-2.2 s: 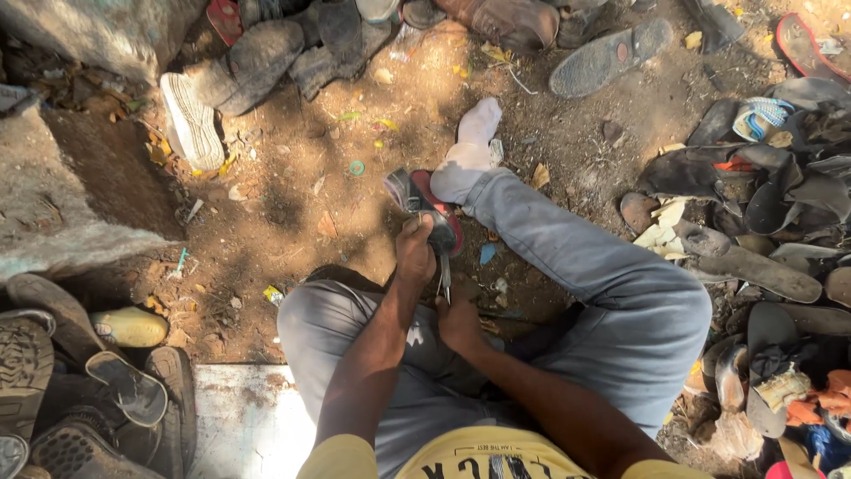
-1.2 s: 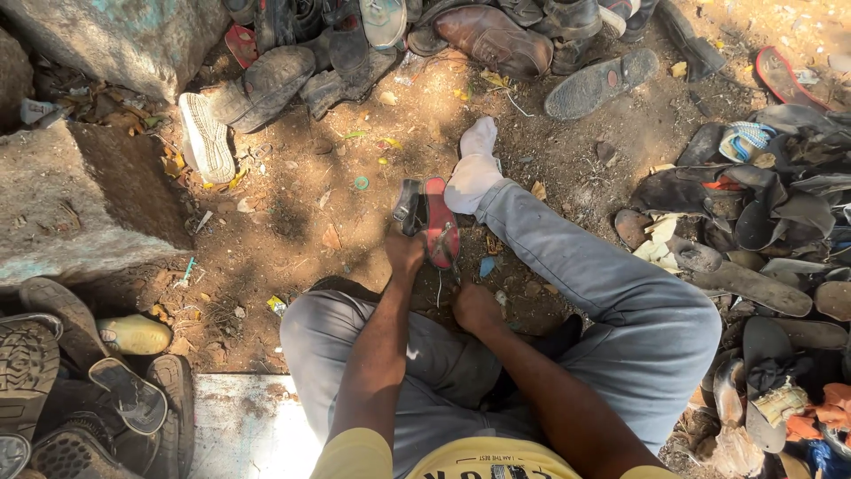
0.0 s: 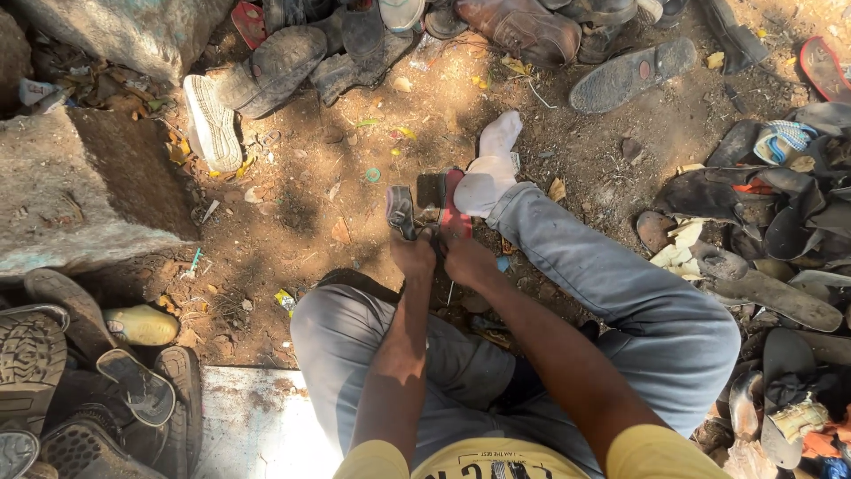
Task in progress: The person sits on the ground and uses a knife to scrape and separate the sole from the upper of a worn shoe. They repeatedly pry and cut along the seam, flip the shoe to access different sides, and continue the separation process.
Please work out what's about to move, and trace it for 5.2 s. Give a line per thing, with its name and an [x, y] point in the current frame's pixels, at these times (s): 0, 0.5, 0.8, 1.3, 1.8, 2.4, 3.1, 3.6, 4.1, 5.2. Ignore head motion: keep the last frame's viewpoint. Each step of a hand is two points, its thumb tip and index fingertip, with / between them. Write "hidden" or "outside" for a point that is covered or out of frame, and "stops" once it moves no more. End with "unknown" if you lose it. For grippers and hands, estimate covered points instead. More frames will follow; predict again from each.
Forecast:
knife with blue handle: hidden hidden [466, 314] [478, 256] [474, 251] [475, 236] [464, 248] [471, 248] [481, 239] [468, 237]
dark shoe sole (red insole at first): [455, 206] [455, 206] [455, 206] [464, 219] [459, 211] [444, 203] [438, 201] [441, 204] [293, 263] [274, 323]
dark grey sandal upper: [407, 217] [413, 228] [356, 236] [428, 210] [422, 204] [425, 206] outside hidden hidden hidden
worn shoe with white sole: [213, 124] [213, 124] [213, 124] [213, 124] [213, 124] [213, 124] [213, 124] [213, 124] [213, 124] [382, 155]
left hand: [428, 232]/[414, 229] [427, 240]/[412, 230] [374, 232]/[355, 229] [451, 229]/[434, 221] [451, 234]/[432, 212] [451, 236]/[439, 232] [722, 319]/[720, 250] [436, 229]/[419, 235] [273, 311]/[270, 297] [393, 203]/[375, 182]
right hand: [454, 262]/[449, 248] [453, 260]/[448, 253] [481, 326]/[476, 312] [487, 278]/[486, 264] [483, 273]/[482, 248] [490, 264]/[486, 240] [475, 272]/[473, 251] [479, 268]/[476, 246] [487, 264]/[490, 239] [475, 265]/[479, 241]

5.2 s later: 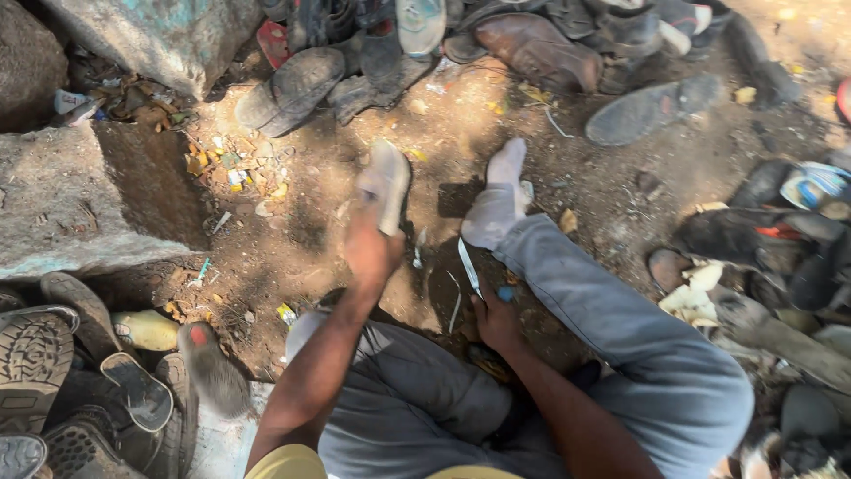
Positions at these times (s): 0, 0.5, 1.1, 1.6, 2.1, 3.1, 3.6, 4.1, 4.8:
knife with blue handle: [469, 269] [509, 260] [481, 275] [482, 277] [478, 266] [475, 284] [467, 291] [468, 314] [474, 322]
worn shoe with white sole: [384, 186] [445, 273] [441, 249] [451, 263] [462, 243] [463, 251] [469, 249] [474, 256] [482, 270]
left hand: [395, 234]/[377, 212] [436, 292]/[448, 276] [437, 280]/[438, 264] [472, 264]/[473, 241] [452, 262]/[453, 259] [460, 269]/[460, 266] [463, 268]/[462, 262] [452, 262]/[454, 257] [472, 272]/[475, 267]
right hand: [475, 299]/[481, 274] [503, 292]/[516, 264] [486, 305]/[493, 281] [485, 307]/[491, 287] [493, 297]/[494, 269] [479, 299]/[483, 288] [467, 302]/[470, 289] [468, 337]/[475, 321] [470, 331]/[477, 320]

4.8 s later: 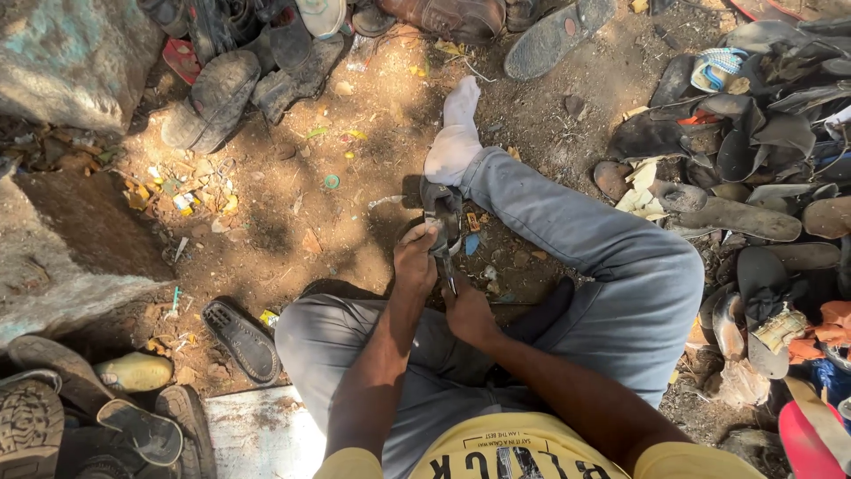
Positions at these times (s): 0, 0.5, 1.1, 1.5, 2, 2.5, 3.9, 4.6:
knife with blue handle: [449, 277] [446, 267] [424, 226] [435, 185] [420, 229] [420, 249] [505, 239] [466, 247]
worn shoe with white sole: [440, 222] [445, 222] [435, 218] [431, 230] [434, 224] [435, 228] [442, 198] [449, 208]
left hand: [434, 229]/[435, 223] [429, 236]/[430, 230] [398, 245]/[403, 246] [400, 244]/[405, 249] [402, 246]/[408, 249] [399, 243]/[408, 242] [468, 238]/[467, 227] [465, 224]/[463, 217]
right hand: [447, 286]/[453, 275] [443, 278]/[445, 270] [441, 254]/[443, 231] [441, 222]/[448, 224] [440, 251]/[440, 233] [430, 271]/[439, 268] [513, 271]/[512, 262] [473, 260]/[477, 247]

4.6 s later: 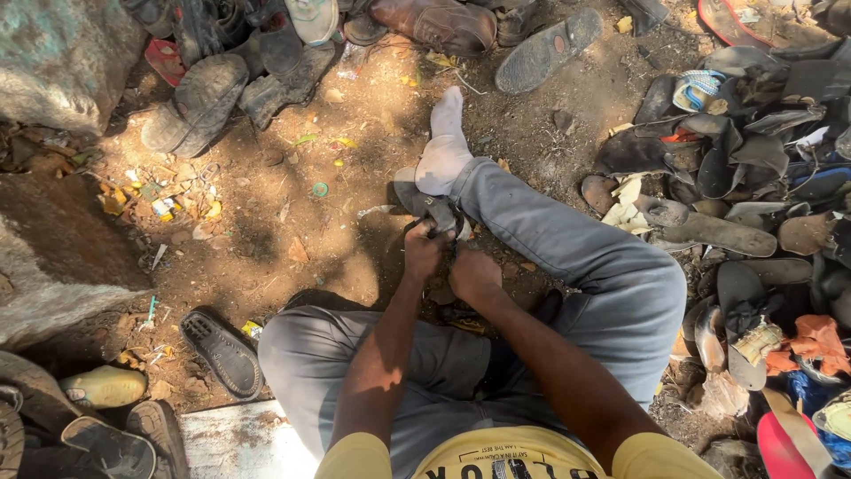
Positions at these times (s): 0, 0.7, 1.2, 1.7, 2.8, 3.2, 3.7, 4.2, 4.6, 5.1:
knife with blue handle: [452, 255] [448, 268] [450, 249] [444, 265] [436, 240] [434, 256] [429, 266] [423, 253] [428, 260] [436, 279]
worn shoe with white sole: [436, 217] [437, 220] [440, 218] [439, 217] [400, 220] [402, 227] [404, 239] [401, 229] [403, 246] [401, 248]
left hand: [452, 233]/[450, 226] [445, 222]/[441, 216] [440, 214]/[435, 214] [436, 222]/[442, 207] [413, 231]/[410, 238] [411, 230]/[413, 236] [408, 231]/[410, 232] [413, 224]/[414, 223] [398, 222]/[399, 231] [396, 223]/[397, 231]
right hand: [459, 269]/[463, 256] [450, 289]/[460, 269] [441, 262]/[445, 259] [435, 273]/[433, 280] [447, 260]/[448, 249] [438, 286]/[447, 259] [441, 293]/[444, 277] [435, 270]/[435, 253] [438, 291]/[443, 264] [447, 304]/[450, 287]

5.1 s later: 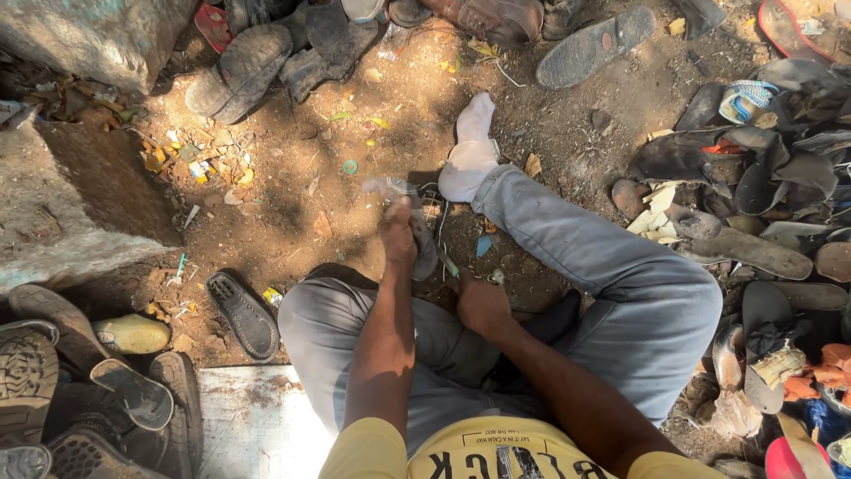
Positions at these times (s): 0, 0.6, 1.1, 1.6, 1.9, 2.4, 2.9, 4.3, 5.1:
knife with blue handle: [451, 266] [450, 243] [452, 249] [454, 263] [460, 258] [448, 238] [456, 261] [446, 273] [442, 276]
worn shoe with white sole: [419, 233] [417, 213] [421, 217] [424, 222] [422, 221] [422, 223] [423, 220] [425, 224] [437, 223]
left hand: [417, 207]/[417, 215] [439, 229]/[429, 226] [430, 221]/[423, 218] [430, 221]/[425, 220] [424, 221]/[417, 221] [426, 226]/[420, 223] [427, 226]/[421, 222] [430, 229]/[424, 221] [390, 234]/[374, 225]
right hand: [459, 291]/[463, 275] [457, 264]/[457, 244] [464, 274]/[468, 263] [467, 296]/[469, 273] [473, 289]/[477, 273] [456, 262]/[460, 248] [460, 277]/[467, 270] [452, 299]/[461, 274] [449, 307]/[456, 281]

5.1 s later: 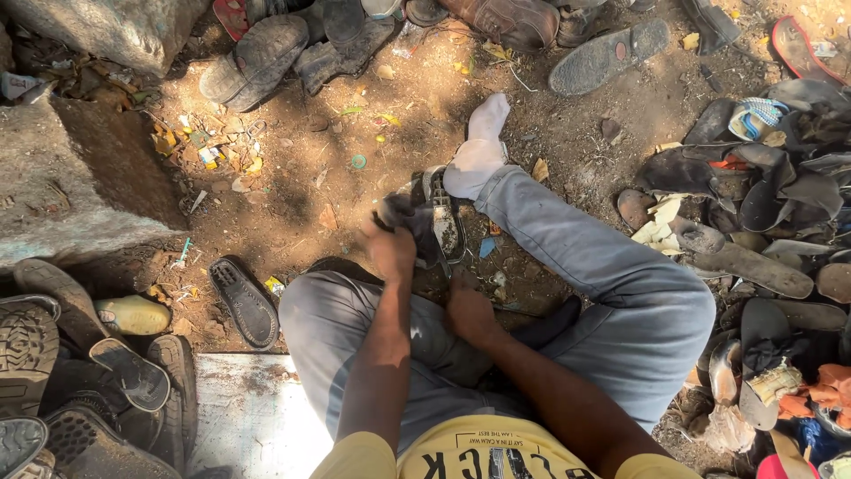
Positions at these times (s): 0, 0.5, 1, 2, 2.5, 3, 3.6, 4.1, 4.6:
knife with blue handle: [445, 270] [467, 242] [459, 244] [441, 249] [472, 282] [436, 259] [488, 263] [496, 251] [492, 241]
worn shoe with white sole: [444, 217] [449, 213] [435, 206] [443, 210] [443, 210] [443, 210] [443, 210] [441, 197] [296, 204]
grey-brown shoe upper: [403, 216] [401, 208] [403, 207] [386, 236] [381, 258] [388, 262] [386, 207] hidden hidden
left hand: [397, 225]/[381, 216] [430, 215]/[424, 208] [431, 202]/[426, 204] [412, 229]/[409, 226] [424, 270]/[416, 273] [425, 288]/[414, 285] [408, 200]/[400, 199] [454, 215]/[426, 218] [271, 241]/[278, 243]
right hand: [451, 301]/[459, 276] [469, 275]/[477, 256] [449, 219]/[448, 199] [462, 280]/[456, 249] [496, 302]/[481, 268] [456, 273]/[444, 244] [506, 293]/[504, 267] [507, 277]/[507, 256] [502, 272]/[504, 248]

